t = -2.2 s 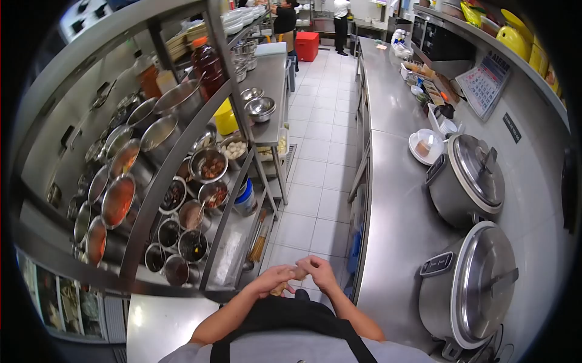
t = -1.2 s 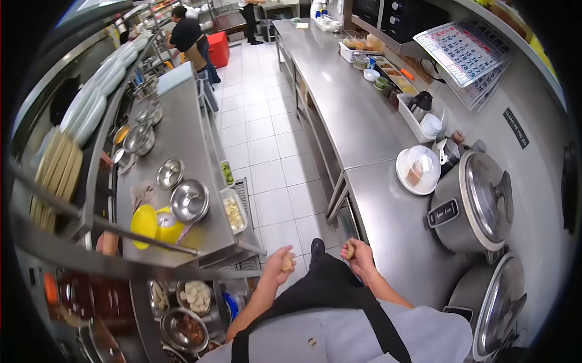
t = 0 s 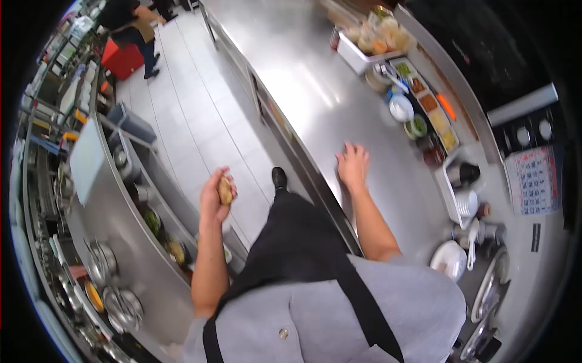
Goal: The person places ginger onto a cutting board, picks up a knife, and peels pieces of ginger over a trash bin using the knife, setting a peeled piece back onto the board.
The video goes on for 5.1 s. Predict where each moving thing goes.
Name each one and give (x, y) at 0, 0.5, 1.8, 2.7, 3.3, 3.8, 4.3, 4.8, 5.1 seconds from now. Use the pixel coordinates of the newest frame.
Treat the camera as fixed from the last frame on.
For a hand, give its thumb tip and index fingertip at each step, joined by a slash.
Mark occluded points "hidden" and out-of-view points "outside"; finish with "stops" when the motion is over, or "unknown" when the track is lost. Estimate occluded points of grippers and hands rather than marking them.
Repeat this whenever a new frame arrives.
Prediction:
elongated ginger piece: (225, 191) (185, 124) hidden hidden hidden hidden (69, 97) stops
large knife with orange handle: hidden hidden hidden (70, 138) (70, 138) (70, 138) (70, 138) (69, 139) (71, 153)
left hand: (218, 171)/(226, 170) (181, 109)/(186, 109) (132, 28)/(137, 28) (71, 80)/(72, 81) (68, 94)/(65, 96) (68, 90)/(64, 93) (79, 90)/(77, 95) (71, 137)/(72, 138) (72, 151)/(76, 154)
right hand: (339, 155)/(348, 144) (251, 70)/(257, 68) (129, 25)/(126, 19) (99, 50)/(99, 50) (84, 58)/(82, 60) (75, 76)/(72, 79) (64, 86)/(64, 88) (55, 89)/(55, 93) (60, 86)/(59, 89)

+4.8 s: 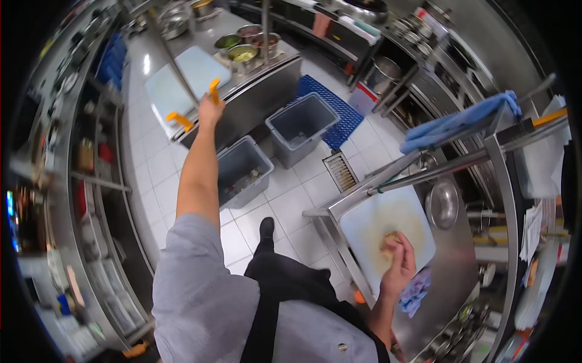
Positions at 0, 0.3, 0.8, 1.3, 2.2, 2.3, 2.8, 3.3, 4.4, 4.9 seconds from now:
elongated ginger piece: (387, 249) (387, 249) (387, 249) (388, 253) (227, 205) (201, 204) (169, 197) (188, 172) (198, 174) (201, 170)
large knife with orange handle: (215, 92) (212, 79) (398, 250) (419, 283) (251, 181) (218, 176) (167, 178) (165, 197) (186, 189) (187, 183)
left hand: (223, 101)/(204, 94) (220, 86)/(211, 86) (377, 266)/(377, 247) (388, 263)/(398, 259) (207, 205)/(217, 206) (181, 208)/(189, 208) (141, 199)/(156, 194) (166, 172)/(179, 165) (180, 168)/(192, 164) (189, 166)/(195, 164)
right hand: (406, 244)/(407, 235) (345, 239)/(345, 227) (376, 265)/(350, 242) (398, 302)/(401, 297) (266, 219)/(275, 222) (232, 211)/(243, 214) (175, 193)/(186, 194) (196, 170)/(202, 168) (211, 167)/(217, 165) (213, 161)/(220, 160)

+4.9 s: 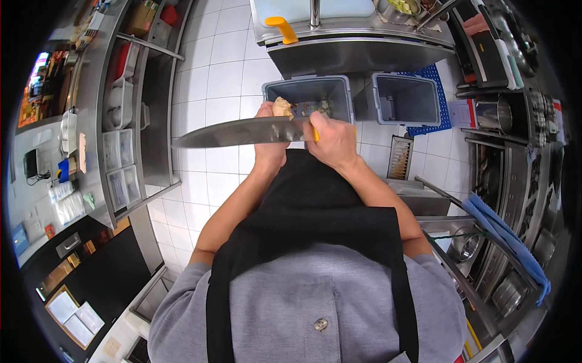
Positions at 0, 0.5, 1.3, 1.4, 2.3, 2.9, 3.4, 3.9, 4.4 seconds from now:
elongated ginger piece: (282, 109) (289, 111) (274, 106) stops
large knife with orange handle: (259, 132) (267, 122) (247, 133) (247, 134) (258, 118) (247, 129) (249, 133) (257, 122) (245, 135)
left hand: (273, 108)/(281, 109) (280, 112)/(286, 109) (260, 100)/(276, 102) (260, 99)/(276, 102) (253, 100)/(268, 100) (258, 95)/(274, 98) stops
right hand: (309, 121)/(318, 126) (312, 116)/(321, 121) (290, 124)/(300, 127) (290, 124)/(300, 126) (304, 112)/(313, 115) (292, 118)/(302, 121) (294, 119)/(304, 124) (302, 114)/(311, 117) (290, 120)/(300, 123)

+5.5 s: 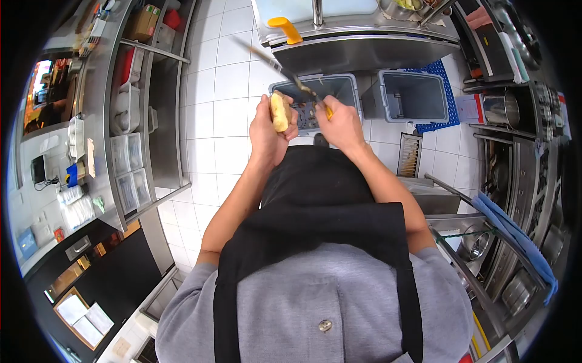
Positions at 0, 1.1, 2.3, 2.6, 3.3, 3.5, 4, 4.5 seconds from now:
large knife with orange handle: (289, 76) (259, 133) (261, 124) (258, 131) (266, 117) (269, 111) (261, 119) (258, 121)
left hand: (267, 96)/(290, 100) (260, 97)/(283, 98) (269, 99)/(285, 103) (268, 98)/(286, 101) (273, 102)/(287, 104) (270, 102)/(287, 104) (275, 107)/(285, 101) (275, 112)/(282, 102)
right hand: (319, 106)/(324, 110) (302, 121)/(312, 124) (307, 117)/(317, 120) (303, 121)/(313, 124) (311, 113)/(318, 114) (313, 111)/(321, 113) (307, 113)/(315, 116) (305, 115)/(315, 118)

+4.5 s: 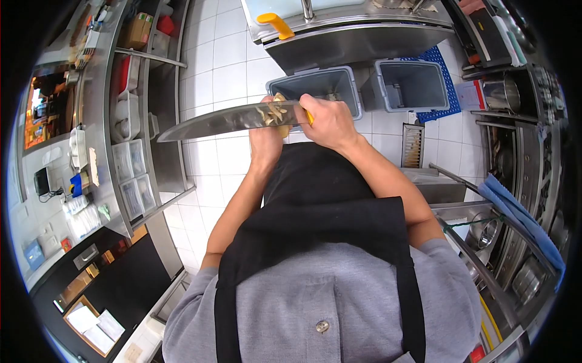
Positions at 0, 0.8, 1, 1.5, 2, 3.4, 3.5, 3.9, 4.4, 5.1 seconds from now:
large knife with orange handle: (253, 116) (254, 110) (254, 118) (261, 107) (252, 119) (250, 127) (250, 128) (254, 118) (249, 121) (257, 109)
left hand: (269, 106)/(277, 97) (285, 106)/(285, 100) (288, 111)/(286, 99) (287, 113)/(281, 102) (288, 115)/(283, 100) (258, 91)/(278, 93) (257, 92)/(277, 94) (254, 92)/(269, 89) stops

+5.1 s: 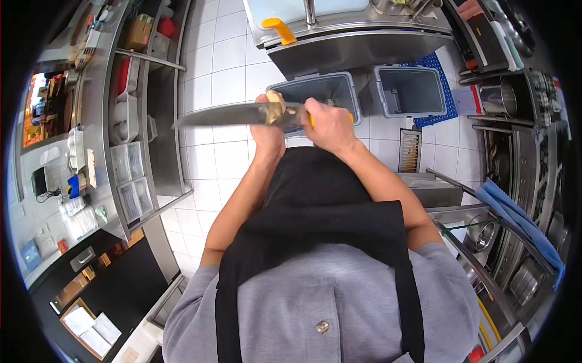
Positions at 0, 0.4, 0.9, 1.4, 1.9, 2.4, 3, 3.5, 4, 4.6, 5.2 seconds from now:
elongated ginger piece: (275, 99) (277, 102) (278, 97) (283, 99) (283, 111) (276, 112) (277, 102) stops
large knife with orange handle: (260, 113) (253, 128) (260, 109) (258, 114) (260, 108) (295, 77) (251, 125) (253, 130) (251, 126) (283, 85) (254, 125)
left hand: (256, 98)/(273, 94) (259, 96)/(275, 96) (265, 97)/(278, 95) (271, 99)/(279, 95) (270, 102)/(283, 100) (262, 98)/(282, 99) (256, 96)/(277, 101) (254, 97)/(276, 101) (253, 98)/(275, 99) (248, 99)/(269, 97) (256, 102)/(280, 99)
right hand: (304, 112)/(313, 113) (297, 119)/(306, 120) (308, 111)/(315, 111) (303, 111)/(311, 112) (308, 108)/(316, 111) (316, 110)/(321, 114) (297, 120)/(306, 121) (297, 121)/(306, 122) (296, 120)/(305, 121) (315, 110)/(322, 111) (297, 122)/(305, 122)

